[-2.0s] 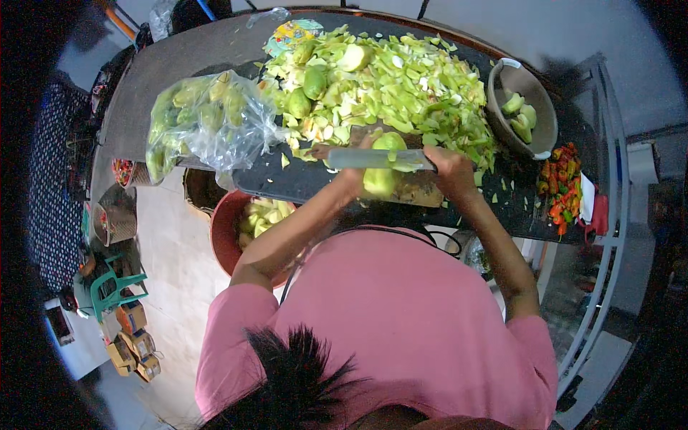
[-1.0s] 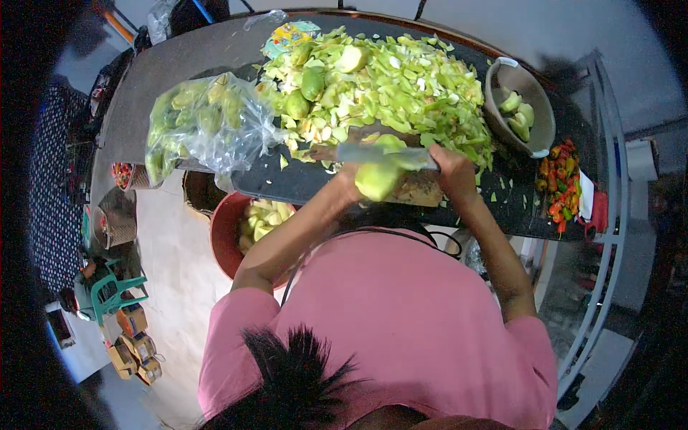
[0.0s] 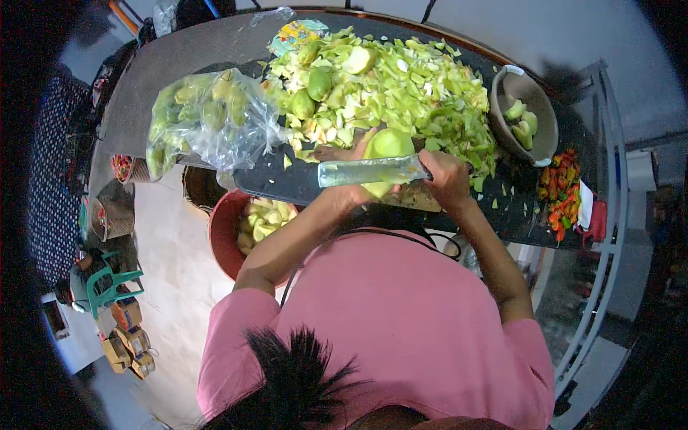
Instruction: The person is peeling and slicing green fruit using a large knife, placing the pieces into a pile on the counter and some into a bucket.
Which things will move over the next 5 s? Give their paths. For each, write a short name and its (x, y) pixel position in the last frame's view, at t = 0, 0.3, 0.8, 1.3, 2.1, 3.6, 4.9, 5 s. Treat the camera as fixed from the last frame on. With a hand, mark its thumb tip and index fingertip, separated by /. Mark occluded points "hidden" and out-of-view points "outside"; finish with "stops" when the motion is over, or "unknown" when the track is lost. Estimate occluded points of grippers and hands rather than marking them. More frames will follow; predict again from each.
large steel knife: (381, 170) (419, 125) (387, 149) (416, 152) (438, 148) (414, 145) (379, 177) (377, 175)
partly peeled green chayote: (386, 161) (388, 171) (395, 160) (374, 163) (389, 155) (380, 148) (386, 147) (386, 148)
left hand: (372, 127)/(403, 139) (379, 136)/(411, 151) (391, 126)/(412, 138) (365, 131)/(390, 143) (374, 121)/(403, 136) (370, 118)/(391, 128) (367, 120)/(398, 127) (364, 120)/(394, 126)
right hand: (420, 166)/(426, 163) (440, 150)/(452, 147) (425, 166)/(433, 152) (442, 169)/(446, 161) (444, 167)/(449, 165) (444, 158)/(448, 151) (422, 170)/(429, 165) (422, 169)/(428, 163)

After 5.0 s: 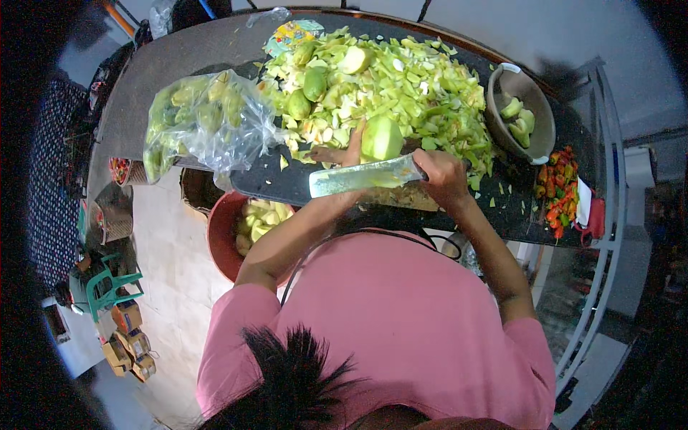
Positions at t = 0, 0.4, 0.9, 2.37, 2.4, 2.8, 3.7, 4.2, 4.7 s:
large steel knife: (373, 175) (397, 152) (381, 170) (390, 167) (391, 164) (440, 137) (381, 184) (376, 186) (366, 191)
partly peeled green chayote: (382, 148) (375, 142) (387, 159) (386, 172) (386, 172) (382, 166) (389, 157) (388, 159) (383, 160)
left hand: (359, 120)/(389, 126) (352, 122)/(383, 127) (374, 123)/(398, 133) (385, 135)/(406, 150) (385, 135)/(405, 151) (374, 132)/(398, 144) (383, 127)/(400, 134) (380, 128)/(401, 137) (374, 130)/(394, 136)
right hand: (417, 168)/(423, 162) (432, 154)/(439, 145) (428, 165)/(433, 156) (425, 172)/(428, 151) (427, 171)/(428, 150) (452, 165)/(457, 164) (427, 177)/(431, 168) (424, 173)/(425, 170) (411, 175)/(417, 169)

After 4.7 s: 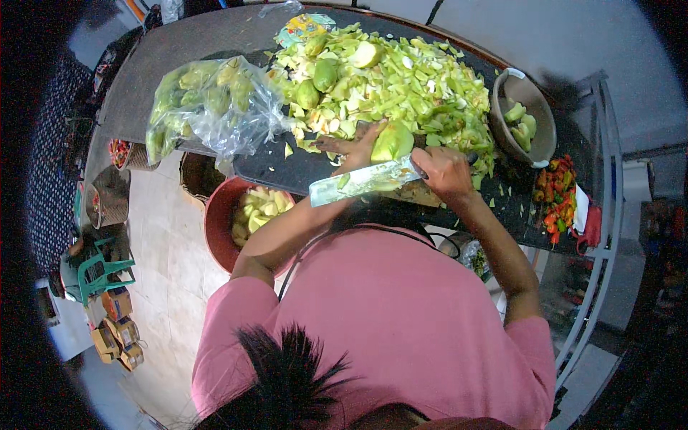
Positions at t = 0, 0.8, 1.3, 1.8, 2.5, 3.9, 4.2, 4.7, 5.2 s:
large steel knife: (373, 178) (420, 148) (439, 129) (394, 158) (413, 146) (413, 150) (432, 137) (405, 138) (450, 111)
partly peeled green chayote: (390, 150) (383, 144) (392, 152) (400, 150) (393, 154) (404, 152) (393, 146) (394, 159) (403, 140)
left hand: (384, 120)/(403, 128) (375, 119)/(393, 125) (384, 123)/(402, 133) (388, 120)/(409, 131) (389, 121)/(409, 137) (397, 165)/(412, 117) (389, 144)/(395, 121) (393, 161)/(397, 127) (399, 120)/(407, 117)
right hand: (418, 165)/(425, 160) (447, 152)/(455, 146) (455, 152)/(461, 143) (432, 159)/(436, 152) (444, 161)/(450, 147) (443, 158)/(450, 135) (447, 158)/(454, 142) (435, 154)/(438, 142) (443, 143)/(445, 149)

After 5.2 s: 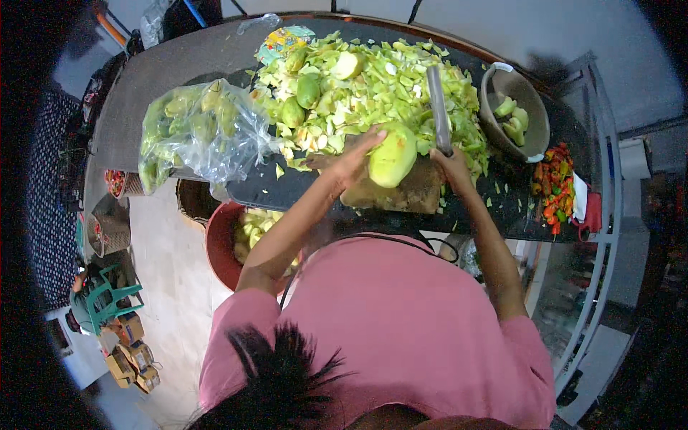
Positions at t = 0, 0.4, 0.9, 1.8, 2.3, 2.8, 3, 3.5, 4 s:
large steel knife: (440, 116) (437, 124) (417, 119) (378, 169) (371, 167) (389, 150) (366, 151) (396, 132) (401, 121)
partly peeled green chayote: (392, 155) (411, 145) (388, 141) (377, 141) (379, 144) (366, 138) (379, 145) (375, 142) (374, 154)
left hand: (386, 136)/(395, 129) (404, 127)/(402, 121) (371, 111)/(399, 118) (362, 109)/(388, 117) (364, 113)/(384, 120) (355, 110)/(379, 118) (361, 117)/(385, 122) (359, 111)/(385, 116) (361, 120)/(387, 125)
right hand: (435, 150)/(438, 156) (433, 127)/(421, 139) (417, 127)/(409, 141) (421, 175)/(425, 158) (419, 172)/(422, 154) (423, 164)/(429, 152) (409, 160)/(414, 148) (420, 151)/(427, 148) (427, 151)/(436, 147)

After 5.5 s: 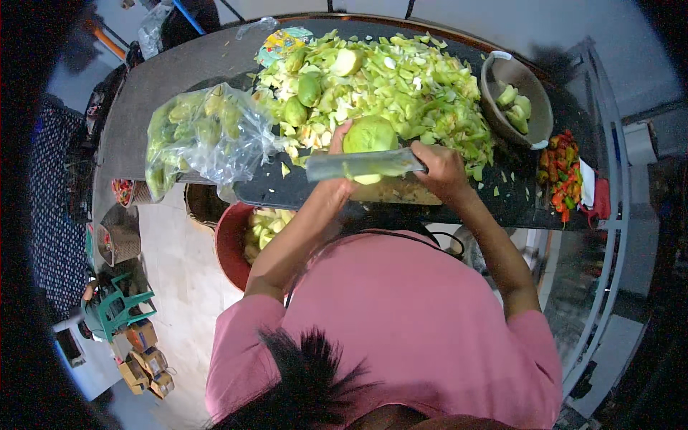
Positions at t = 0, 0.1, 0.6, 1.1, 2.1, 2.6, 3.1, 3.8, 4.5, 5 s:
large steel knife: (371, 163) (367, 166) (403, 147) (375, 161) (419, 106) (392, 162) (420, 136) (411, 152) (426, 139) (440, 117)
partly peeled green chayote: (370, 148) (372, 151) (353, 154) (374, 165) (385, 151) (385, 160) (386, 167) (370, 167) (386, 169) (403, 153)
left hand: (349, 120)/(376, 124) (350, 121)/(378, 126) (336, 127)/(365, 126) (357, 132)/(389, 137) (376, 133)/(393, 132) (375, 127)/(400, 145) (388, 166)/(395, 140) (371, 172)/(383, 143) (385, 169)/(396, 147) (384, 129)/(407, 132)
right hand: (415, 164)/(420, 148) (412, 166)/(415, 149) (434, 162)/(439, 153) (415, 167)/(416, 149) (417, 144)/(420, 148) (427, 166)/(432, 144) (444, 157)/(450, 149) (438, 167)/(440, 151) (442, 171)/(445, 163) (430, 150)/(433, 161)

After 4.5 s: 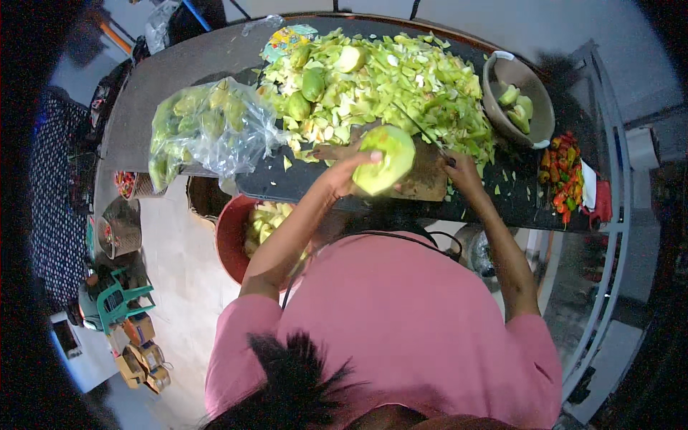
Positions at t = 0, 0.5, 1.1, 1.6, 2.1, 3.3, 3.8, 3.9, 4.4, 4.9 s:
large steel knife: (426, 134) (439, 111) (388, 137) (365, 159) (384, 147) (371, 151) (369, 136) (386, 129) (368, 143) (390, 137)
partly peeled green chayote: (384, 160) (401, 145) (376, 139) (379, 140) (377, 146) (372, 141) (375, 142) (368, 142) (376, 143) (368, 152)
left hand: (382, 159)/(395, 140) (382, 121)/(406, 124) (356, 110)/(385, 112) (360, 112)/(387, 117) (358, 117)/(385, 121) (346, 115)/(378, 116) (351, 114)/(379, 116) (345, 114)/(374, 115) (354, 113)/(385, 121) (347, 122)/(372, 125)
right hand: (441, 166)/(444, 158) (429, 143)/(431, 154) (423, 155)/(431, 151) (412, 165)/(416, 150) (421, 159)/(427, 148) (413, 159)/(417, 145) (412, 149)/(418, 135) (422, 147)/(427, 136) (409, 152)/(418, 144) (426, 155)/(429, 140)

